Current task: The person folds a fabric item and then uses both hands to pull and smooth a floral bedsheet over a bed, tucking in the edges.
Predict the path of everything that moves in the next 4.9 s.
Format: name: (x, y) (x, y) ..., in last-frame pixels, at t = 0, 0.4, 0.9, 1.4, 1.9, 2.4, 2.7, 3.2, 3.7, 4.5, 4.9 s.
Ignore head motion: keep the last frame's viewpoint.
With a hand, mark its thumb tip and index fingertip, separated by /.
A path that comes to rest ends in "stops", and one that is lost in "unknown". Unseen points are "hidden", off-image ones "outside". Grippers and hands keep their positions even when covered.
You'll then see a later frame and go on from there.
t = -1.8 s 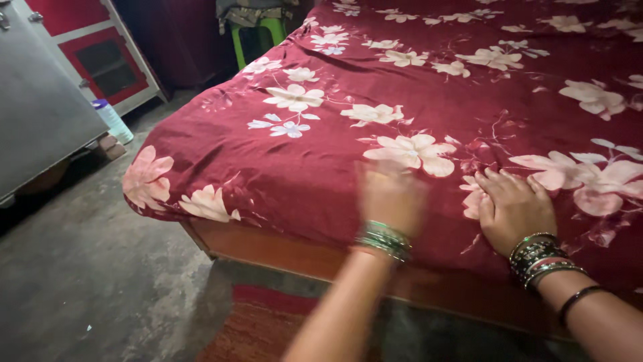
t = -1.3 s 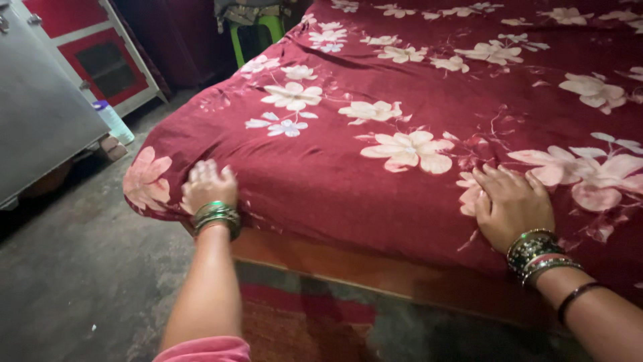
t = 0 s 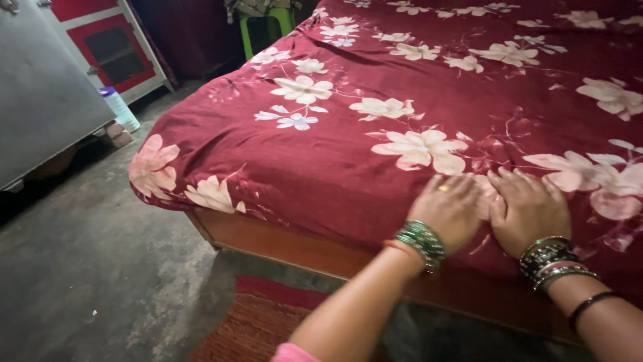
left hand: (484, 205)/(486, 177) (274, 145)/(255, 137) (426, 187)/(419, 165) (315, 143)/(300, 129) (307, 163)/(302, 159) (451, 177)/(435, 158) (331, 158)/(319, 147) (409, 172)/(391, 157) (263, 152)/(254, 145) (296, 169)/(286, 154) (341, 157)/(321, 144)

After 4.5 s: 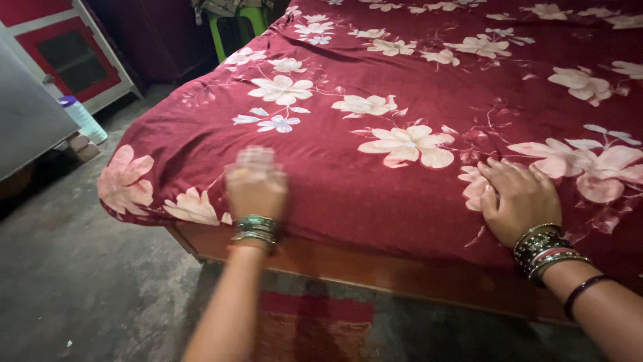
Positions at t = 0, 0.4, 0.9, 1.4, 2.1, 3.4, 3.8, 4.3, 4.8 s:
left hand: (279, 171)/(266, 156) (325, 155)/(303, 143) (289, 158)/(277, 148) (443, 174)/(422, 150) (285, 140)/(266, 134) (361, 167)/(345, 148) (254, 145)/(236, 140) (325, 161)/(310, 146) (378, 175)/(370, 174)

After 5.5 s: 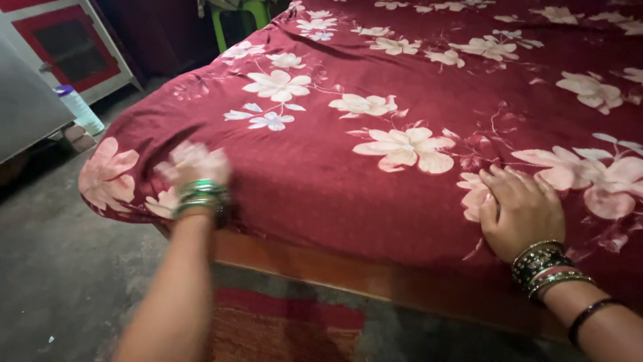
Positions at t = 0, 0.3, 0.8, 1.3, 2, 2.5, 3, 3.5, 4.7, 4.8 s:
left hand: (211, 150)/(187, 146) (467, 203)/(441, 176) (206, 161)/(184, 154) (424, 200)/(402, 176) (472, 201)/(455, 172) (238, 156)/(217, 146) (465, 209)/(443, 182) (236, 156)/(220, 153) (465, 183)/(446, 155) (459, 185)/(442, 157)
right hand: (489, 198)/(484, 173) (491, 199)/(484, 174) (490, 197)/(483, 172) (488, 198)/(482, 173) (486, 198)/(479, 173) (487, 198)/(482, 172) (493, 199)/(486, 175) (489, 197)/(484, 174) (479, 195)/(476, 173) (499, 196)/(498, 178)

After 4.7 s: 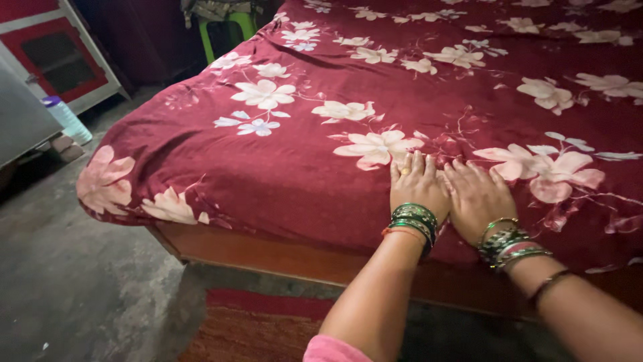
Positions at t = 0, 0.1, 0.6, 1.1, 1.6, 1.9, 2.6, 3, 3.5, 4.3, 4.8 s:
maroon floral bedsheet: (393, 115) (392, 116) (397, 117) (403, 113) (416, 113) (422, 111) (454, 112) (430, 111) (444, 117) (432, 117) (439, 111)
left hand: (443, 175)/(428, 152) (439, 177)/(424, 153) (436, 174)/(416, 151) (431, 174)/(414, 153) (619, 165)/(588, 143) (629, 181)/(615, 175) (642, 183)/(629, 177) (638, 185)/(626, 177) (639, 183)/(626, 177) (630, 184)/(619, 180) outside/(637, 157)
right hand: (457, 186)/(455, 167) (477, 188)/(477, 171) (468, 167)/(473, 149) (597, 193)/(616, 166) (642, 192)/outside outside outside outside outside outside outside

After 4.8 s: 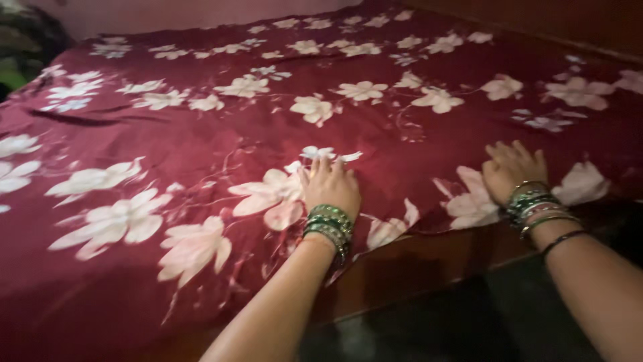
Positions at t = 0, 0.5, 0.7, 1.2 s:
maroon floral bedsheet: (166, 164) (164, 160) (162, 163) (175, 152)
left hand: (352, 168)/(338, 152) (449, 161)/(424, 151) (447, 160)/(424, 149) (435, 162)/(424, 164)
right hand: (494, 164)/(492, 144) (503, 171)/(502, 155) (614, 154)/(626, 149) (487, 168)/(479, 156)

